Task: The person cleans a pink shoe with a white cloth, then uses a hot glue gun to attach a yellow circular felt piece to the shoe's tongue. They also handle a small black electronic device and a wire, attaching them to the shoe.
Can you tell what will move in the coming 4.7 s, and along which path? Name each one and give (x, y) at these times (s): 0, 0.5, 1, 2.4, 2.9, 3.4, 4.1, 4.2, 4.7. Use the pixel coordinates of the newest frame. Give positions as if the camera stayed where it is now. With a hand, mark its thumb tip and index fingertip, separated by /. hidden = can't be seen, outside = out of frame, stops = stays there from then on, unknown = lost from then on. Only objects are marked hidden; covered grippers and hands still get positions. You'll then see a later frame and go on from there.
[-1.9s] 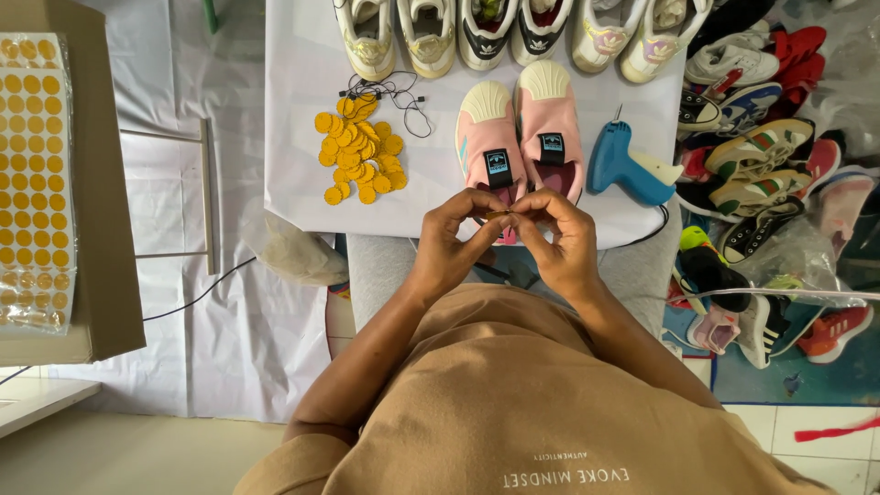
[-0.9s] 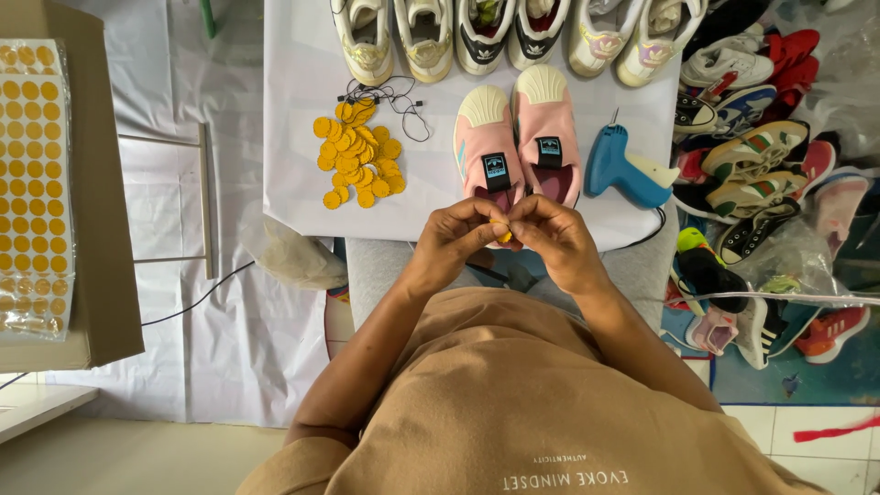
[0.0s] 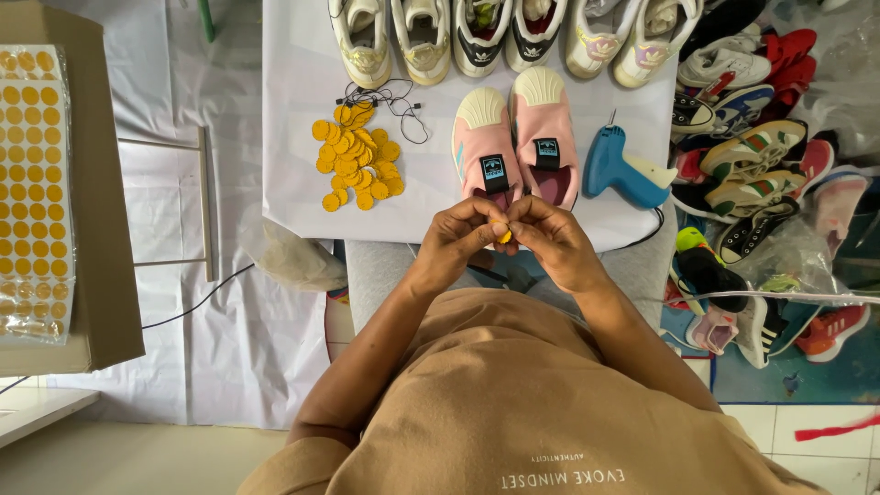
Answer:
yellow round tag: (503, 235) (507, 230) (502, 220) (474, 186) (478, 192) hidden hidden hidden hidden
black tag string with clasp: hidden (513, 209) (516, 202) (519, 169) (523, 174) (513, 170) (500, 210) (500, 213) (508, 206)
left hand: (504, 222)/(505, 219) (505, 219)/(507, 214) (503, 214)/(504, 211) (475, 199)/(474, 175) (462, 199)/(467, 178) (465, 196)/(468, 179) (495, 218)/(503, 196) (501, 228)/(509, 208) (504, 219)/(505, 214)
right hand: (513, 226)/(505, 225) (526, 206)/(516, 211) (536, 197)/(530, 201) (590, 176)/(598, 145) (598, 173)/(604, 146) (580, 179)/(582, 151) (531, 207)/(530, 188) (529, 210)/(528, 192) (532, 202)/(526, 188)

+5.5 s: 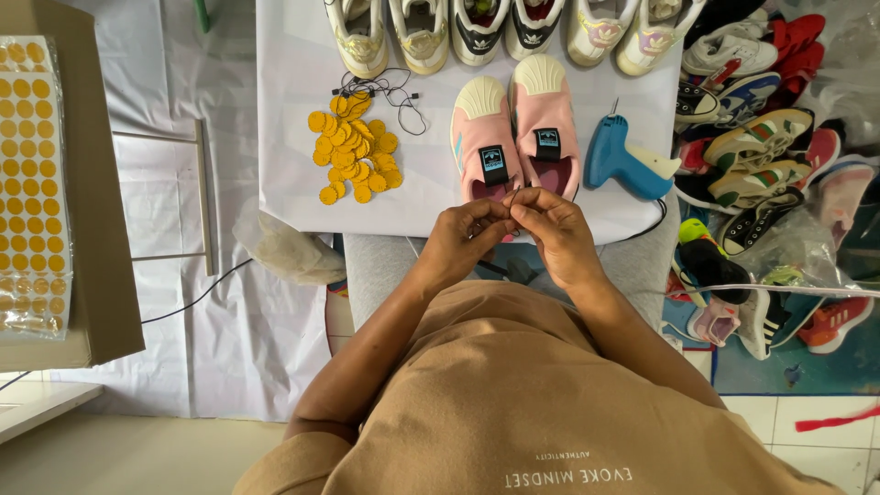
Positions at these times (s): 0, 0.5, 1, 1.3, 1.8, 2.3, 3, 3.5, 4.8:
left hand: (511, 225)/(512, 222) (499, 220)/(504, 204) (486, 224)/(497, 213) (482, 227)/(492, 215) (498, 216)/(488, 206) (501, 223)/(508, 198) (489, 230)/(493, 217) (492, 229)/(490, 221) (497, 226)/(495, 219)
right hand: (515, 207)/(509, 206) (555, 180)/(550, 184) (569, 187)/(566, 193) (553, 209)/(550, 210) (551, 211)/(548, 210) (552, 211)/(550, 210) (530, 229)/(527, 230) (519, 228)/(518, 226) (516, 223)/(517, 220)

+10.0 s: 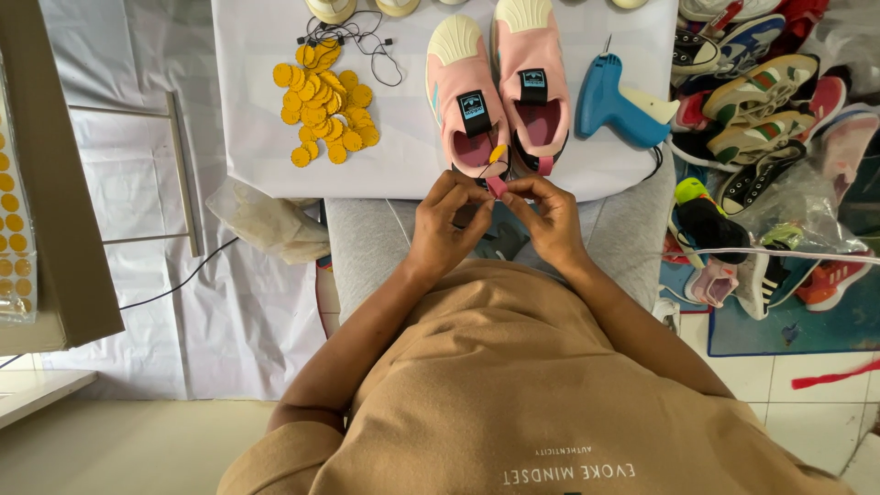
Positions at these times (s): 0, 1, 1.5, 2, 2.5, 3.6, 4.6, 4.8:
yellow round tag: (496, 154) (489, 157) hidden hidden hidden (548, 155) (555, 150) (548, 153)
black tag string with clasp: (494, 169) (501, 170) (505, 171) (507, 167) (504, 170) (545, 152) (545, 154) (533, 152)
left hand: (490, 201)/(488, 201) (506, 213)/(504, 206) (472, 188)/(474, 187) (466, 175)/(464, 166) (467, 172)/(470, 161) (508, 167)/(509, 165) (508, 179)/(513, 175) (483, 173)/(492, 168)
right hand: (503, 199)/(502, 192) (491, 191)/(475, 170) (530, 167)/(525, 165) (548, 156)/(544, 155) (531, 163)/(524, 161) (597, 118)/(589, 119) (618, 128)/(607, 130) (616, 123)/(604, 125)

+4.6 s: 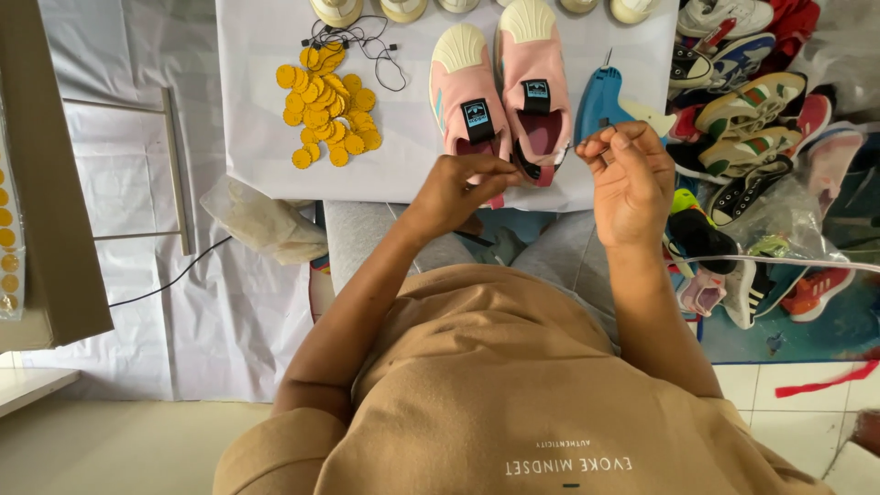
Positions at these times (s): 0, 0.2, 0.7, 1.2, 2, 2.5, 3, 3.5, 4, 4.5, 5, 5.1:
yellow round tag: (560, 155) (553, 158) (526, 133) hidden hidden (513, 150) (516, 153) (516, 155) (512, 157) (512, 158) hidden hidden
black tag string with clasp: (550, 159) (537, 157) (514, 132) (499, 109) (495, 143) (506, 131) (508, 120) (504, 120) (498, 132) stops
left hand: (513, 183)/(517, 179) (489, 176)/(497, 171) (456, 142)/(464, 140) (455, 132)/(465, 120) (469, 160)/(470, 161) (459, 153)/(463, 144) (472, 149)/(474, 140) (454, 134)/(459, 135) stops
right hand: (622, 136)/(611, 137) (619, 131)/(608, 133) (588, 106)/(582, 104) (506, 107)/(502, 101) (502, 157)/(504, 157) (518, 133)/(518, 133) (521, 126)/(516, 128) (516, 131)/(511, 130) (512, 141)/(509, 139) stops

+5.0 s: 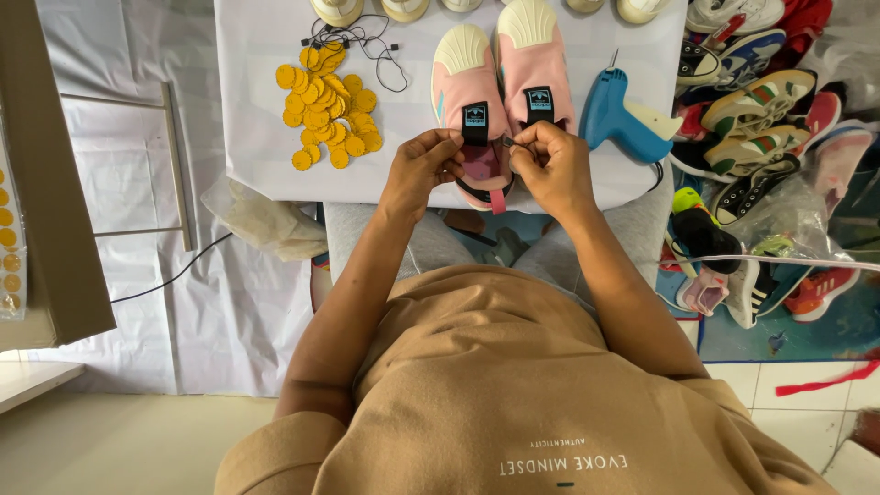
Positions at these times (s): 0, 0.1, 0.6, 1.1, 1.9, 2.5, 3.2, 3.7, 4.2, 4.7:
black tag string with clasp: (505, 140) (505, 140) (505, 140) (501, 141) (501, 135) (499, 135) (496, 137) (495, 137) (510, 113) (515, 94)
left hand: (459, 140)/(462, 142) (458, 140)/(461, 142) (458, 139)/(461, 141) (461, 139)/(464, 140) (467, 149)/(470, 133) (471, 149)/(470, 135) (479, 160)/(475, 140) (483, 153)/(474, 145) (474, 153)/(467, 149) (472, 153)/(468, 151)
right hand: (518, 153)/(510, 147) (519, 152)/(512, 147) (521, 152)/(514, 147) (512, 151)/(506, 145) (507, 144)/(506, 141) (505, 144)/(503, 140) (503, 148)/(496, 142) (498, 148)/(495, 146) (511, 119)/(513, 125) (518, 98)/(510, 86)

